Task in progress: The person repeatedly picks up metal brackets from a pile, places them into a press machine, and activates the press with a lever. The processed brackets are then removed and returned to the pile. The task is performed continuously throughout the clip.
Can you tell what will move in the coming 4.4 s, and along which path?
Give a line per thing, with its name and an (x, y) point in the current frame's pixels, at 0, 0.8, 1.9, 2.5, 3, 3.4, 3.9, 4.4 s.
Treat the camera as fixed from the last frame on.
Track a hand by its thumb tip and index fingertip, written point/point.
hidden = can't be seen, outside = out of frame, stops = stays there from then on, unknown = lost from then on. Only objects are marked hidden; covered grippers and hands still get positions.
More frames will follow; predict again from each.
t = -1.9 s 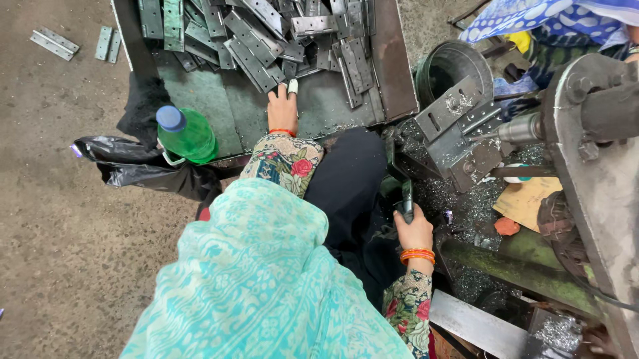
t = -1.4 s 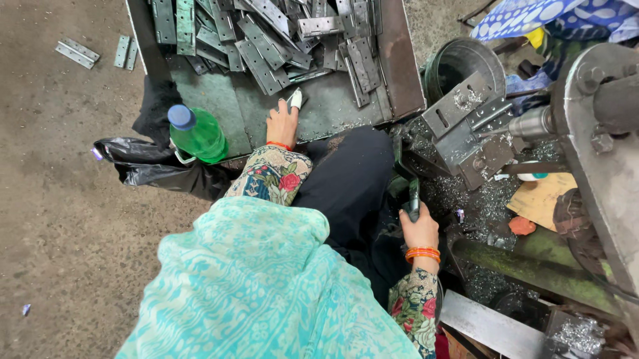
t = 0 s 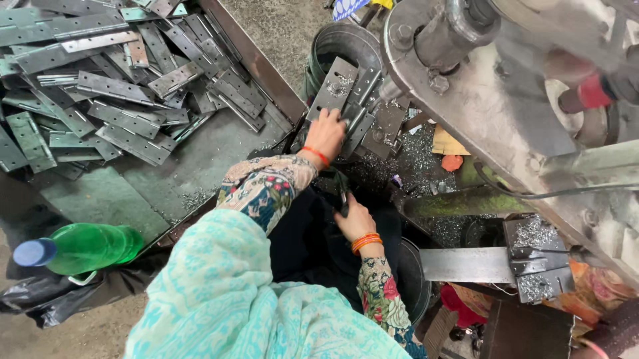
dark metal press lever: (342, 194) (335, 208) (337, 206) (338, 201) (344, 200) (329, 212) (337, 201) (341, 199)
steel hinge bracket: (354, 120) (353, 126) (361, 105) (361, 100) (360, 102) (363, 96) (350, 107) (350, 127)
left hand: (341, 135)/(342, 127) (334, 149)/(337, 141) (346, 131)/(345, 121) (350, 127)/(351, 122) (350, 138)/(344, 127) (354, 125)/(350, 114) (339, 139)/(335, 132) (338, 149)/(335, 141)
right hand: (336, 213)/(349, 189) (326, 223)/(342, 203) (325, 221)/(340, 204) (327, 219)/(343, 201) (335, 212)/(348, 196) (322, 225)/(338, 209) (331, 213)/(344, 198) (332, 208)/(344, 194)

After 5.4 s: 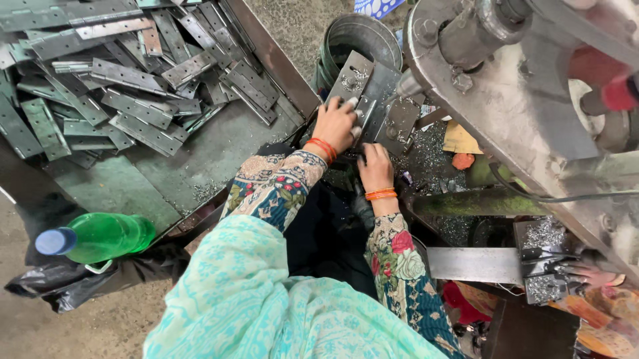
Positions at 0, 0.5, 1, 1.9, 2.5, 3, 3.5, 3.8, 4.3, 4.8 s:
dark metal press lever: (357, 191) (350, 198) (356, 192) (346, 203) (349, 197) (356, 191) (345, 204) (352, 188) stops
steel hinge bracket: (365, 118) (365, 117) (365, 120) (373, 103) (375, 95) (376, 89) (381, 84) stops
steel hinge bracket: (147, 135) (147, 135) (147, 135) (147, 135) (147, 135) (147, 135) (147, 135) (147, 135) (132, 130) (141, 123)
left hand: (357, 134)/(356, 116) (351, 144)/(351, 133) (352, 147)/(354, 133) (359, 128)/(358, 124) (363, 122)/(362, 120) (365, 122)/(363, 110) (371, 120)/(366, 108) (311, 119)/(303, 110) (190, 139)/(184, 127) (196, 120)/(197, 113)
right hand: (360, 157)/(365, 145) (340, 213)/(357, 193) (349, 204)/(363, 187) (336, 216)/(352, 200) (336, 215)/(352, 197) (350, 202)/(362, 187) (336, 216)/(352, 201) (351, 202)/(361, 190) (349, 200)/(360, 186) (348, 199)/(358, 186)

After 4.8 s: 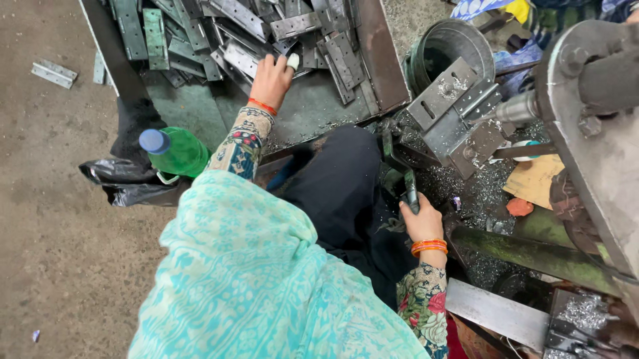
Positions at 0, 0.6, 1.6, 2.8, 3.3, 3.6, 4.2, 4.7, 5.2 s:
dark metal press lever: (411, 190) (412, 193) (410, 194) (391, 203) (389, 205) (395, 203) (391, 201) (404, 199) (407, 192)
steel hinge bracket: (245, 61) (431, 65) (450, 127) (462, 112) (472, 108) (474, 108) (486, 92) (452, 127) (456, 136)
left hand: (284, 75)/(287, 69) (425, 74)/(426, 51) (426, 144)/(435, 142) (436, 133)/(437, 125) (447, 132)/(444, 128) (446, 136)/(444, 125) (454, 122)/(452, 112) (416, 153)/(414, 146) (433, 150)/(444, 141)
right hand: (401, 202)/(415, 192) (402, 202)/(416, 192) (401, 202)/(417, 191) (379, 211)/(399, 201) (374, 213)/(395, 203) (382, 210)/(403, 200) (375, 212)/(394, 203) (393, 204)/(406, 195) (402, 201)/(416, 191)

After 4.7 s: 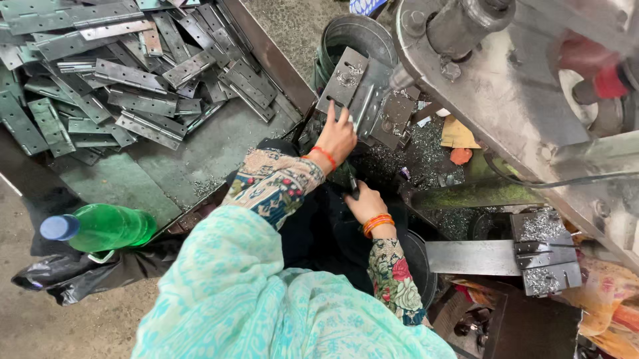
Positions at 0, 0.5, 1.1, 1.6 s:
steel hinge bracket: (365, 108) (365, 114) (371, 125) (364, 110)
left hand: (349, 140)/(345, 135) (358, 133)/(363, 122) (352, 106)/(352, 85) (351, 134)/(352, 124)
right hand: (345, 194)/(355, 182) (351, 188)/(362, 175) (386, 150)/(393, 138) (351, 186)/(367, 165)

